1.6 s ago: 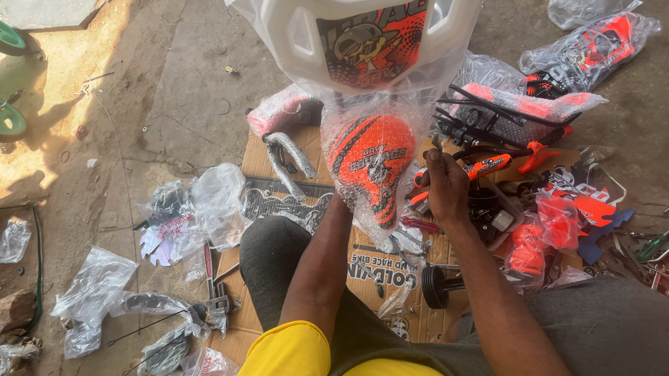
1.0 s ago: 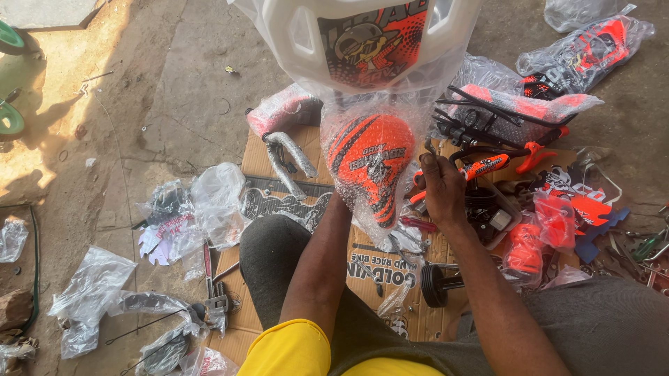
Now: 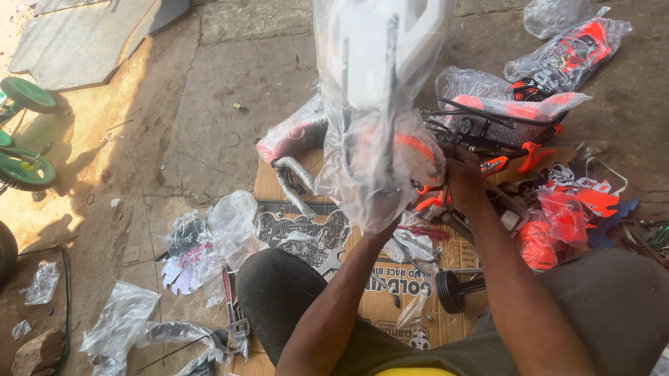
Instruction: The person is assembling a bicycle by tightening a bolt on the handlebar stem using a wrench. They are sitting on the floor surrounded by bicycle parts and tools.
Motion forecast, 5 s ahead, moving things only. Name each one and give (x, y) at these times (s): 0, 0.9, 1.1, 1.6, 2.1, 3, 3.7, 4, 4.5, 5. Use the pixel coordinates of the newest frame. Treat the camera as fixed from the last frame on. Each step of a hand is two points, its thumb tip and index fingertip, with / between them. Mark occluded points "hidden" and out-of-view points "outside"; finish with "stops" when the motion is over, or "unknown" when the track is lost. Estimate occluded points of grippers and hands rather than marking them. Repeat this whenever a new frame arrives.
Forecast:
plastic-wrapped orange bicycle saddle with white backrest: (374, 120) (382, 109) (365, 113) (336, 128) (332, 119) (351, 121) (361, 118) stops
long metal ring wrench: (426, 172) (448, 148) (422, 167) (456, 203) (430, 204) (395, 222) (402, 218) (441, 183) (426, 201) (439, 192)
small metal socket spanner: hidden hidden hidden (372, 199) (379, 197) (384, 197) (387, 190) stops
left hand: (405, 188)/(395, 179) (393, 196)/(381, 200) (404, 187)/(399, 178) (386, 184)/(385, 180) (391, 178)/(389, 186) (403, 174)/(402, 183) (395, 176)/(392, 173) (407, 174)/(406, 180) stops
right hand: (440, 157)/(432, 146) (415, 154)/(424, 152) (392, 165)/(414, 178) (449, 214)/(448, 203) (428, 208)/(420, 204) (409, 218)/(395, 228) (415, 210)/(402, 227) (448, 186)/(447, 187) (432, 198)/(423, 214) (445, 198)/(442, 205)

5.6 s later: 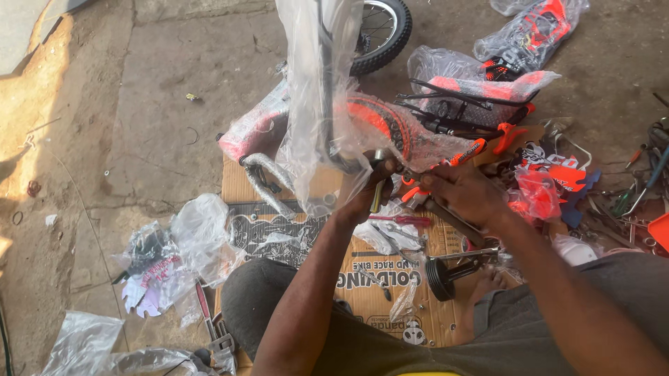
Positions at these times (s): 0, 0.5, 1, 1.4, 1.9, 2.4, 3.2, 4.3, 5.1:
plastic-wrapped orange bicycle saddle with white backrest: (337, 104) (339, 104) (338, 106) (311, 101) (311, 103) (320, 103) (343, 114) (309, 107) (326, 109)
long metal ring wrench: (424, 178) (386, 210) (421, 179) (383, 200) (388, 193) (416, 174) (402, 216) (419, 168) (418, 180)
small metal socket spanner: (377, 183) (375, 179) (377, 186) (360, 181) (361, 182) (365, 184) hidden (363, 188) (376, 185)
left hand: (393, 162)/(395, 165) (389, 169)/(388, 172) (391, 168)/(391, 168) (373, 163)/(373, 167) (371, 167)/(374, 173) (379, 164)/(381, 168) (376, 179)/(373, 178) (376, 163)/(376, 173) (388, 162)/(389, 167)
right hand: (429, 183)/(432, 195) (398, 205)/(383, 218) (426, 181)/(422, 189) (391, 192)/(384, 207) (387, 186)/(387, 202) (414, 177)/(414, 175) (411, 198)/(405, 219) (426, 171)/(430, 184) (424, 180)/(423, 195)

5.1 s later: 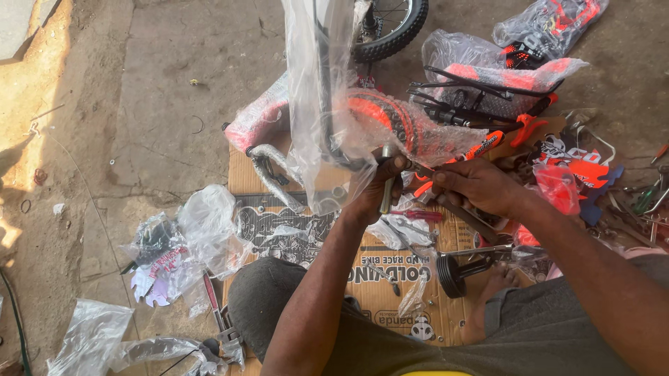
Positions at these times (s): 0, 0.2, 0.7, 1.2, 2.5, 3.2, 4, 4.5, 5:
plastic-wrapped orange bicycle saddle with white backrest: (338, 100) (343, 97) (347, 100) (346, 99) (353, 99) (312, 97) (324, 91) stops
long metal ring wrench: (432, 174) (431, 181) (428, 201) (403, 201) (439, 193) (413, 203) (381, 201) (415, 180) (395, 213)
small metal socket spanner: (388, 181) (384, 181) (396, 179) hidden (394, 184) (379, 186) (375, 186) (374, 188) (380, 187)
left hand: (402, 158)/(402, 161) (399, 161)/(398, 163) (399, 167)/(402, 170) (403, 161)/(398, 153) (411, 165)/(408, 166) (388, 167)/(381, 158) (381, 167)/(350, 134) (391, 166)/(386, 174) (375, 168)/(380, 169)
right hand: (438, 175)/(436, 191) (436, 182)/(430, 197) (437, 199)/(427, 214) (405, 191)/(402, 206) (441, 188)/(438, 209) (422, 198)/(409, 217) (385, 199)/(379, 210) (422, 184)/(423, 197) (405, 202)/(396, 218)

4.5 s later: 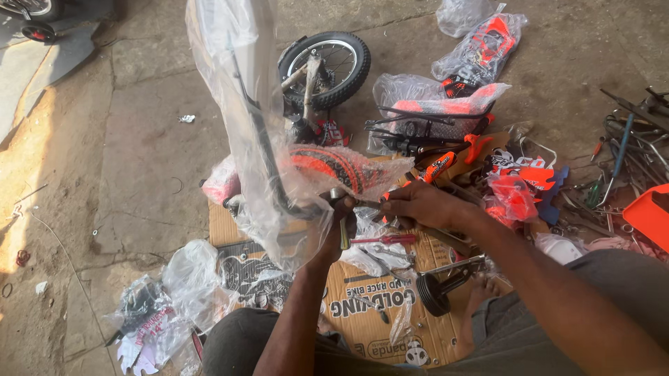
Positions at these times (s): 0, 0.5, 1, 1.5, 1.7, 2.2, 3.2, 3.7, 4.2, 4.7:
plastic-wrapped orange bicycle saddle with white backrest: (282, 146) (281, 142) (288, 140) (283, 140) (295, 140) (244, 149) (296, 152) (315, 151) (291, 142) (299, 146)
long metal ring wrench: (382, 207) (367, 241) (378, 217) (391, 204) (396, 200) (380, 199) (356, 251) (407, 205) (376, 222) (396, 219)
small metal socket spanner: (342, 219) (348, 218) (348, 210) (344, 214) (350, 216) (322, 205) (342, 220) (353, 227) (346, 211) (350, 213)
left hand: (353, 198)/(351, 205) (340, 201)/(346, 202) (357, 188)/(355, 191) (355, 192)/(357, 197) (362, 193)/(365, 198) (309, 177)/(323, 179) (352, 196)/(346, 192) (360, 215)/(367, 202) (359, 198)/(355, 194) (359, 193)/(360, 196)
right hand: (388, 209)/(392, 222) (374, 228)/(368, 245) (376, 221)/(375, 234) (395, 203)/(397, 219) (400, 199)/(404, 215) (387, 202)/(385, 220) (369, 238)/(360, 254) (415, 207)/(414, 204) (375, 224)/(375, 240) (405, 220)/(402, 241)

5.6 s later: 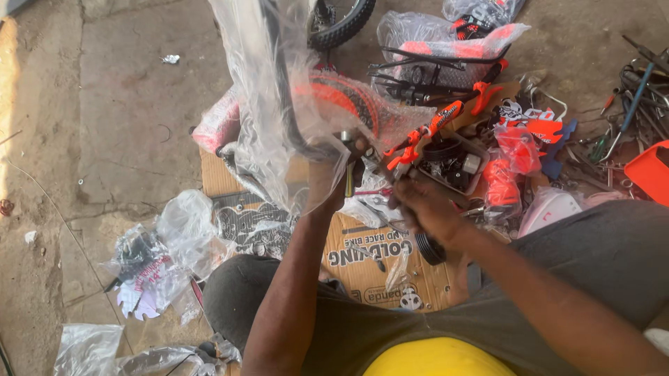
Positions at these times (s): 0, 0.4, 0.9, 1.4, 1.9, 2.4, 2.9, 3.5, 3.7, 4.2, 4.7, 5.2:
plastic-wrapped orange bicycle saddle with white backrest: (300, 89) (301, 92) (308, 91) (285, 85) (275, 85) (272, 89) (297, 92) (261, 90) (264, 84) (293, 82) (312, 87) (286, 88)
long metal ring wrench: (394, 182) (409, 167) (385, 197) (404, 151) (338, 193) (409, 158) (357, 196) (361, 191) (370, 195) (424, 153) (372, 197) (419, 156)
small metal socket spanner: (349, 165) (356, 172) (353, 167) (351, 162) (340, 150) (343, 161) (352, 155) (348, 159) (339, 152) (354, 160) (362, 168) (358, 159)
left hand: (364, 143)/(361, 151) (367, 149)/(364, 145) (363, 141)/(359, 142) (356, 134)/(358, 139) (345, 130)/(355, 137) (346, 135)/(353, 141) (364, 133)/(359, 145) (346, 128)/(357, 135) (342, 125)/(348, 132) (366, 134)/(370, 140) (379, 149)/(373, 155) (361, 133)/(370, 146)
right hand: (397, 183)/(392, 208) (416, 167)/(415, 182) (398, 195)/(383, 217) (415, 156)/(420, 172) (342, 197)/(324, 218) (423, 159)/(445, 183) (358, 201)/(348, 212) (365, 199)/(353, 201) (379, 215)/(369, 224) (443, 160)/(451, 171) (376, 208)/(363, 218) (435, 162)/(433, 179)

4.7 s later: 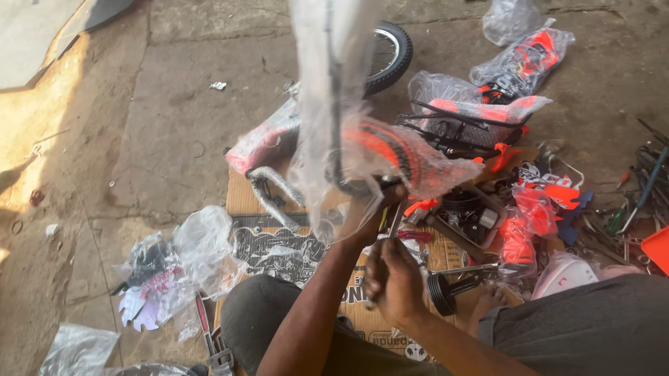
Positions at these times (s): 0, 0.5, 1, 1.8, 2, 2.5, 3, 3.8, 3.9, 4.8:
plastic-wrapped orange bicycle saddle with white backrest: (348, 127) (326, 125) (328, 127) (361, 119) (340, 116) (344, 115) (335, 116) (307, 119) (299, 117) (307, 114)
long metal ring wrench: (392, 236) (441, 204) (438, 202) (406, 234) (388, 224) (461, 212) (474, 191) (412, 234) (425, 222) (450, 193)
small metal socket spanner: (385, 207) (383, 198) (380, 200) (402, 187) (388, 180) (397, 190) (392, 196) (383, 198) (381, 195) (379, 186)
left hand: (403, 192)/(396, 196) (389, 175)/(395, 187) (389, 178)/(396, 188) (411, 174)/(396, 164) (402, 166)/(402, 181) (403, 166)/(408, 173) (400, 166)/(409, 180) (393, 166)/(389, 189) (386, 174)/(394, 181) (381, 155)/(389, 167)
right hand: (394, 248)/(380, 256) (457, 211)/(452, 227) (451, 206)/(450, 222) (407, 240)/(394, 251) (398, 230)/(379, 242) (478, 218)/(474, 234) (489, 195)/(488, 211) (417, 251)/(404, 261) (436, 241)/(423, 253) (462, 200)/(457, 218)

